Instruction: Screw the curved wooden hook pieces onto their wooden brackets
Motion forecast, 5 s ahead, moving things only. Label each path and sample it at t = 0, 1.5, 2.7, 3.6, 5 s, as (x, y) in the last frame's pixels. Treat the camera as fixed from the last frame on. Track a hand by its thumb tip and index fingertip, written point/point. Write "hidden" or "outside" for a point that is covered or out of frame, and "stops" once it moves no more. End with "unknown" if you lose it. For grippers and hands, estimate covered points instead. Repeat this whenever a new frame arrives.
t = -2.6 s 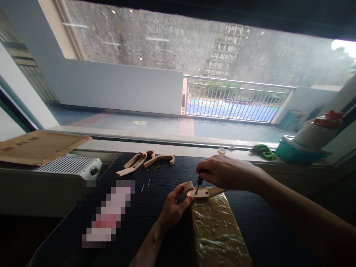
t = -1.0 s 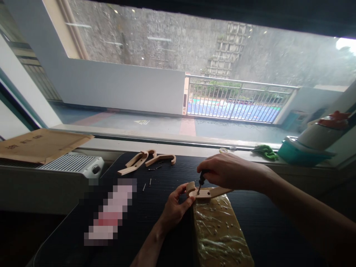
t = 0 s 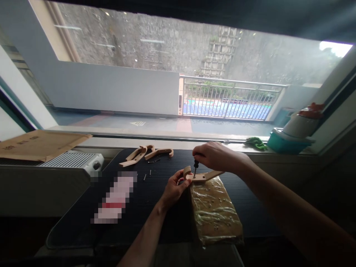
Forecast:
right hand: (195, 157)/(196, 161) (200, 154)/(199, 159) (201, 157)/(200, 163) stops

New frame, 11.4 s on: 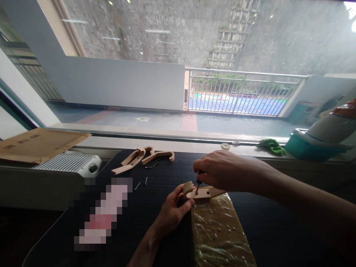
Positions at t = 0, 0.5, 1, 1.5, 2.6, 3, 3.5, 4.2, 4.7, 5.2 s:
right hand: (202, 177)/(205, 179) (199, 176)/(204, 179) (206, 175)/(207, 181) (205, 175)/(203, 178) (205, 176)/(208, 183) (206, 177)/(207, 183) (207, 178)/(210, 185) (206, 177)/(202, 179) (204, 176)/(206, 179) (206, 175)/(206, 181)

